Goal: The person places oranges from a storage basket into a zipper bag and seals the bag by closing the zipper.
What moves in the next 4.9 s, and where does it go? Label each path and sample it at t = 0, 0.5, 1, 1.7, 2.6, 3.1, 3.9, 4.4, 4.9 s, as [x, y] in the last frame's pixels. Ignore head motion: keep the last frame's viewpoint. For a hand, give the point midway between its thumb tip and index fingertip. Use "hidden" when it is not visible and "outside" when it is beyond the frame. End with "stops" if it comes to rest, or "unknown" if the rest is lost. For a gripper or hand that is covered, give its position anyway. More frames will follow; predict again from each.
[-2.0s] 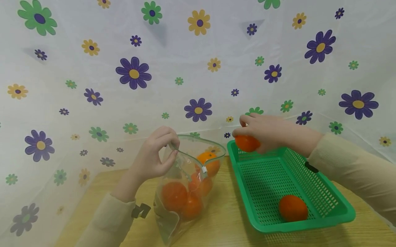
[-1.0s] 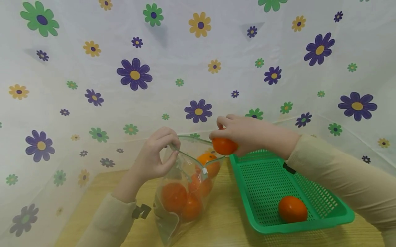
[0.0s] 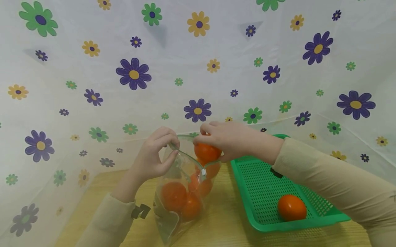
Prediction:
orange: [207, 151] [201, 152] [198, 152] [191, 186] stops
right hand: [198, 154] [193, 156] [191, 158] [193, 155] [211, 158] [220, 162] [237, 163] [247, 170] [253, 179]

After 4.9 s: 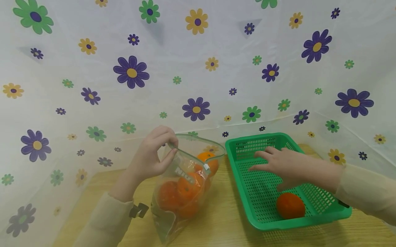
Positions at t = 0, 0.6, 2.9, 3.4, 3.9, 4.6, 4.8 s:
orange: [291, 207] [291, 207] [289, 207] [289, 207] [281, 199] [270, 186] [267, 182]
right hand: [252, 178] [259, 187] [278, 207] [277, 207] unknown

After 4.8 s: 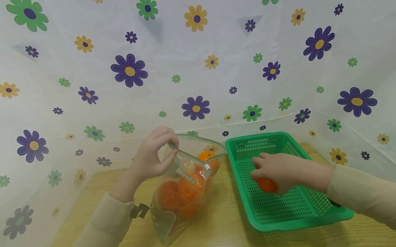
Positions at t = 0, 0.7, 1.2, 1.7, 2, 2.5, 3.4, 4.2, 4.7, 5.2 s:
orange: [268, 183] [256, 169] [246, 160] [237, 156] [229, 153] [218, 148] [203, 150] [195, 156] [189, 161] [183, 159]
right hand: [256, 184] [245, 171] [236, 161] [225, 158] [217, 155] [207, 150] [193, 155] [189, 155] [193, 154] [189, 153]

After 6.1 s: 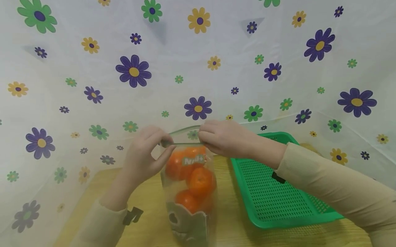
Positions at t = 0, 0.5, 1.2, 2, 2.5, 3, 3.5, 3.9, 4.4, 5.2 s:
clear zipper bag with green cartoon print: [189, 185] [190, 187] [204, 187] [202, 178] [199, 170] [198, 172] [197, 176] stops
orange: [179, 164] [187, 163] [196, 162] [190, 161] [187, 155] [187, 157] [188, 163] [195, 167] [211, 177] [210, 176]
left hand: [169, 143] [165, 147] [163, 149] [155, 147] [151, 140] [150, 142] [149, 143] [151, 146] [150, 146] [180, 130]
right hand: [199, 141] [199, 147] [202, 140] [215, 129] [221, 127] [221, 132] [219, 138] stops

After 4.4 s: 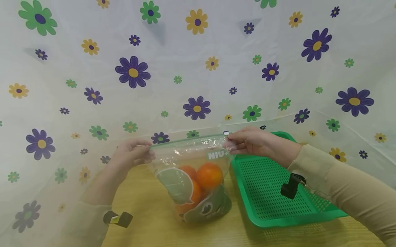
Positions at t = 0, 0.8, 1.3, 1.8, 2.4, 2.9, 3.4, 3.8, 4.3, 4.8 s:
left hand: [150, 146] [179, 130] [208, 130] [217, 133] [217, 132] [214, 132] [207, 134] [202, 136] [191, 137] [180, 139]

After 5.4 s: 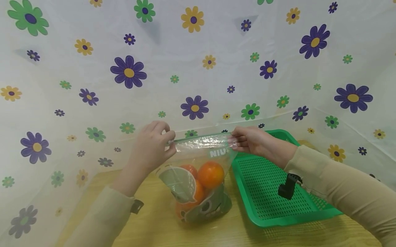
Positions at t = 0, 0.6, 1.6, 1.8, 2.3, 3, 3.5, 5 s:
left hand: [168, 140] [161, 141] [146, 145] [144, 146] [143, 146] [142, 145] [141, 143] [160, 155]

